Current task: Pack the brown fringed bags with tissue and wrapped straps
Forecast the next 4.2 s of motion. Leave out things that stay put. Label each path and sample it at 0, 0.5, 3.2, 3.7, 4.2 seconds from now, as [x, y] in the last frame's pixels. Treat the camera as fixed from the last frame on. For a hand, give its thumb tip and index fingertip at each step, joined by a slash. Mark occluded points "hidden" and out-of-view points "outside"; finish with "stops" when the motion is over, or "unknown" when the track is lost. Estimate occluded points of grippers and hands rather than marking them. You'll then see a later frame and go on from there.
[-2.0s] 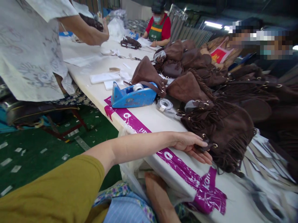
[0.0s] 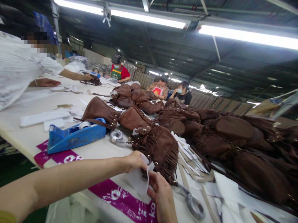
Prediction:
right hand: [157, 172]/[149, 173] [149, 172]/[150, 168] outside unknown

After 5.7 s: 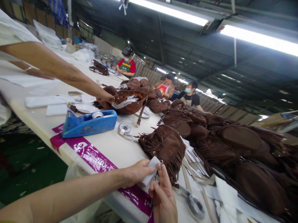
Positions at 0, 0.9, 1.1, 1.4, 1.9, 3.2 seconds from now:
white tissue sheet: [150, 172] [152, 167] [152, 165] [151, 162] [150, 165] [146, 171]
left hand: [160, 172]/[157, 172] [160, 164]/[155, 168] [160, 167]/[156, 169] [156, 165]/[154, 166] [159, 165]/[154, 169] [156, 172]/[154, 169]
right hand: [156, 180]/[164, 167] [159, 193]/[159, 176] [166, 196]/[160, 174] [168, 203]/[159, 196] [158, 169]/[155, 169] [154, 168]/[152, 175]

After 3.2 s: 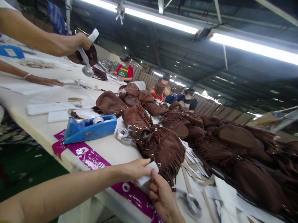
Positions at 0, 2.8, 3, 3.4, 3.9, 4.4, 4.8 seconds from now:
white tissue sheet: [148, 173] [162, 185] [147, 182] [142, 167] [144, 163] stops
left hand: [156, 173]/[154, 171] [150, 168]/[152, 171] [153, 167]/[151, 174] [146, 166]/[148, 167] [150, 164]/[149, 163] stops
right hand: [155, 170]/[153, 177] [158, 176]/[154, 179] [154, 171]/[152, 181] [150, 174]/[146, 176] [157, 181]/[154, 186] [150, 172]/[146, 173] [150, 172]/[148, 175]

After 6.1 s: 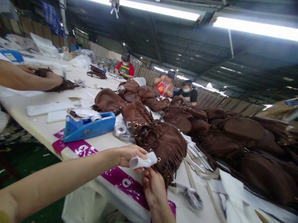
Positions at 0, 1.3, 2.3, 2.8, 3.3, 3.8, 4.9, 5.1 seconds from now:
white tissue sheet: [143, 161] [146, 181] [146, 181] [174, 167] [173, 174] [171, 179] [173, 162] [171, 160]
left hand: [149, 160]/[151, 160] [152, 179]/[162, 166] [151, 151]/[152, 151] [145, 147]/[146, 151] [144, 150]/[146, 152] [143, 150]/[146, 152] [142, 143]/[142, 147] [141, 143]/[141, 145]

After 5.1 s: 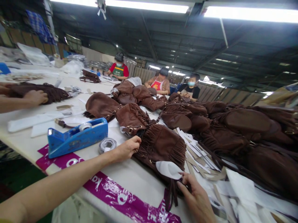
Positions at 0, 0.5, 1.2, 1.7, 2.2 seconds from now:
white tissue sheet: [169, 170] [171, 177] [149, 190] [148, 188] [149, 183]
left hand: [137, 150]/[136, 153] [137, 154]/[143, 155] [146, 167]/[151, 164] [141, 158]/[139, 155] [140, 150]/[135, 151]
right hand: [179, 182]/[185, 188] [178, 188]/[173, 177] [159, 180]/[150, 175] [157, 178]/[150, 176] [161, 179]/[151, 171]

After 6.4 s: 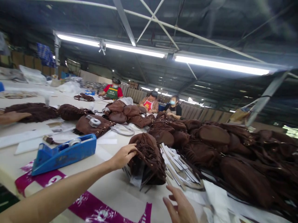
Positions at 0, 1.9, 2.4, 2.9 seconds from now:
brown fringed bag: [147, 159] [144, 150] [144, 154] [142, 157]
left hand: [135, 152]/[139, 154] [137, 143]/[135, 144] [123, 159]/[129, 155] [141, 176]/[135, 167]

